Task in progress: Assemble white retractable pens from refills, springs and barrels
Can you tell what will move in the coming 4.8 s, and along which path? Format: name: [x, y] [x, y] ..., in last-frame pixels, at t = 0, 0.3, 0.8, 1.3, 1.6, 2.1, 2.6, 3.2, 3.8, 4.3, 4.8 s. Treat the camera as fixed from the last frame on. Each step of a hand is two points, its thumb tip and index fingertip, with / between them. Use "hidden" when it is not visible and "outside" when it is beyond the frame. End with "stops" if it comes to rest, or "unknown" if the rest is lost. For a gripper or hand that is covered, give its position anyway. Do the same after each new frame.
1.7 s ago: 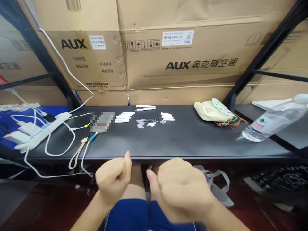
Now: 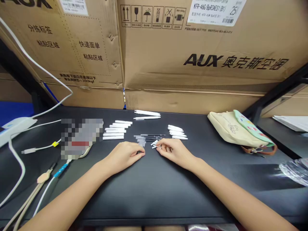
white pen barrel with clip: [114, 138] [114, 138] [114, 138] [114, 138] [114, 138] [114, 138] [118, 139] [159, 157] [156, 154] stops
clear pen push button: [143, 152] [144, 147] [147, 147] [149, 150] [150, 152] [156, 141] [162, 134] [173, 136] [155, 169] stops
small white pen plunger: [154, 147] [155, 148] [152, 147] [152, 150] [151, 152] hidden hidden [171, 139] hidden hidden hidden
left hand: [144, 153]/[145, 156] [144, 148]/[145, 149] [149, 150]/[148, 152] [152, 153]/[148, 153] [154, 155]/[147, 155] [135, 139]/[136, 140] [124, 137]/[121, 140] [167, 149]/[165, 147] [159, 141]/[160, 137] stops
right hand: [158, 149]/[156, 149] [158, 148]/[157, 149] [157, 150]/[155, 152] [160, 153]/[154, 154] [158, 156]/[150, 157] [159, 145]/[153, 141] [165, 139]/[159, 135] [175, 139]/[174, 130] [154, 180]/[153, 134] [155, 172]/[155, 134] [155, 180]/[155, 134]

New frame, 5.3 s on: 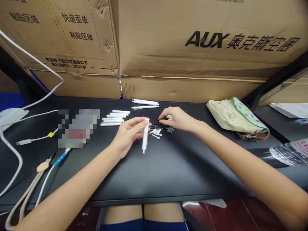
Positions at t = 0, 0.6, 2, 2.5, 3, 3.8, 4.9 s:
white pen barrel with clip: [145, 136] [142, 137] [152, 145] [153, 143] [153, 144] [157, 152] [155, 153]
black ink refill: [157, 124] [164, 119] [161, 123] [160, 124] [159, 123] [166, 134] [163, 133]
small metal spring: hidden hidden hidden hidden [168, 133] [170, 127] [167, 126]
clear pen push button: [143, 152] [136, 147] [145, 156] [148, 155] [147, 156] [148, 165] [147, 166]
left hand: [149, 122]/[149, 120] [153, 125]/[153, 124] [162, 134]/[157, 132] [160, 133]/[159, 126] [160, 133]/[158, 125] [165, 142]/[166, 136] [164, 140]/[163, 134]
right hand: [161, 121]/[160, 123] [176, 109]/[177, 110] [172, 132]/[172, 134] [170, 133]/[171, 135] [170, 135]/[170, 137] [173, 123]/[171, 121] [177, 112]/[177, 113]

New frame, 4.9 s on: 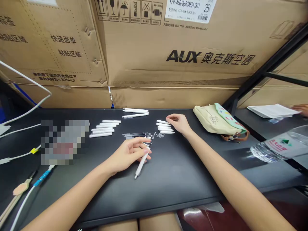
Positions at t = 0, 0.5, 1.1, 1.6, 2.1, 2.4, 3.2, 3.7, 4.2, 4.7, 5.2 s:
white pen barrel with clip: [141, 164] [142, 164] [141, 163] [141, 163] [140, 161] [140, 161] [136, 157] [137, 153] [138, 152] [140, 149] [140, 148]
white tapered pen front section: [163, 121] [164, 118] [160, 127] [160, 127] [153, 136] [152, 136] [152, 138] [152, 142] [153, 141] [152, 138] [153, 137]
clear pen push button: [136, 177] [136, 177] [135, 177] [134, 177] [134, 174] [133, 174] [127, 168] hidden hidden hidden hidden
right hand: [166, 119]/[166, 120] [166, 120]/[167, 120] [161, 120]/[163, 123] [161, 120]/[163, 123] [155, 130]/[156, 130] [153, 137]/[150, 132] [152, 136]/[152, 137] [152, 135]/[157, 141] [153, 135]/[159, 140] [157, 134]/[155, 134] [156, 136]/[154, 133]

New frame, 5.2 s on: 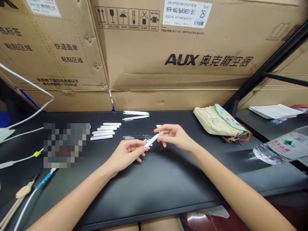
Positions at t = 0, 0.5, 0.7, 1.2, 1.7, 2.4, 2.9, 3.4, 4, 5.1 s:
white pen barrel with clip: [140, 151] [141, 151] [140, 151] [140, 151] [140, 151] [134, 143] [133, 134] stops
white tapered pen front section: [153, 139] [154, 140] [153, 142] [154, 142] [154, 142] [151, 137] [150, 144] stops
left hand: [149, 148]/[150, 147] [150, 149]/[151, 147] [150, 149]/[151, 148] [150, 149]/[152, 148] [150, 149]/[152, 148] [144, 142]/[141, 136] [128, 130]/[126, 127] [127, 131]/[126, 129] [127, 131]/[126, 129] [127, 129]/[122, 127]
right hand: [156, 138]/[154, 135] [155, 141]/[154, 137] [155, 141]/[156, 142] [154, 144]/[154, 144] [153, 145]/[152, 142] [155, 133]/[159, 140] [149, 147]/[148, 147] stops

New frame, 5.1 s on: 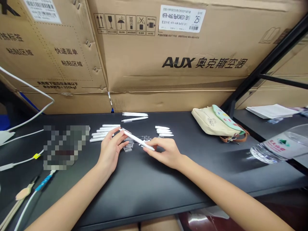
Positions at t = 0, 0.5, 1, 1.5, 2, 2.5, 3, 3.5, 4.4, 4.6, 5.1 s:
white pen barrel with clip: [131, 135] [133, 125] [132, 120] stops
white tapered pen front section: [147, 146] [154, 128] [146, 118] [141, 119] stops
left hand: [126, 131]/[121, 129] [128, 132]/[125, 133] [113, 129]/[117, 136] [114, 129]/[116, 127] [78, 140]/[68, 131] [83, 139]/[67, 125] [64, 149]/[64, 140] [59, 155]/[61, 140] [57, 153]/[54, 140] stops
right hand: [146, 149]/[145, 149] [154, 131]/[154, 130] [146, 120]/[147, 120] [142, 120]/[141, 121] [147, 129]/[145, 129] [149, 131]/[147, 133] [148, 134]/[147, 135] [148, 135]/[146, 136] stops

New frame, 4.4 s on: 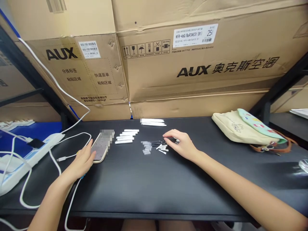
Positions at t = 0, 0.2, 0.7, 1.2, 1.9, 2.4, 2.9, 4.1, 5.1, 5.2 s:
clear pen push button: hidden hidden hidden hidden hidden hidden hidden [149, 152] [156, 144] [156, 144]
small white pen plunger: [162, 151] [162, 151] [162, 151] [162, 151] [162, 151] [162, 151] [162, 151] [162, 153] [161, 142] [161, 142]
left hand: [94, 150]/[91, 140] [93, 150]/[89, 140] [94, 150]/[90, 140] [95, 149]/[90, 139] [98, 145]/[91, 136] [98, 144]/[92, 134] [102, 142]/[94, 130] [148, 153]/[147, 155] [157, 146]/[155, 148] [157, 147]/[155, 148]
right hand: [166, 139]/[164, 140] [166, 139]/[164, 140] [166, 139]/[164, 141] [166, 139]/[164, 141] [166, 140]/[164, 141] [166, 140]/[164, 142] [166, 140]/[164, 142] [165, 154]/[168, 158] [165, 144]/[164, 147] [165, 145]/[164, 147]

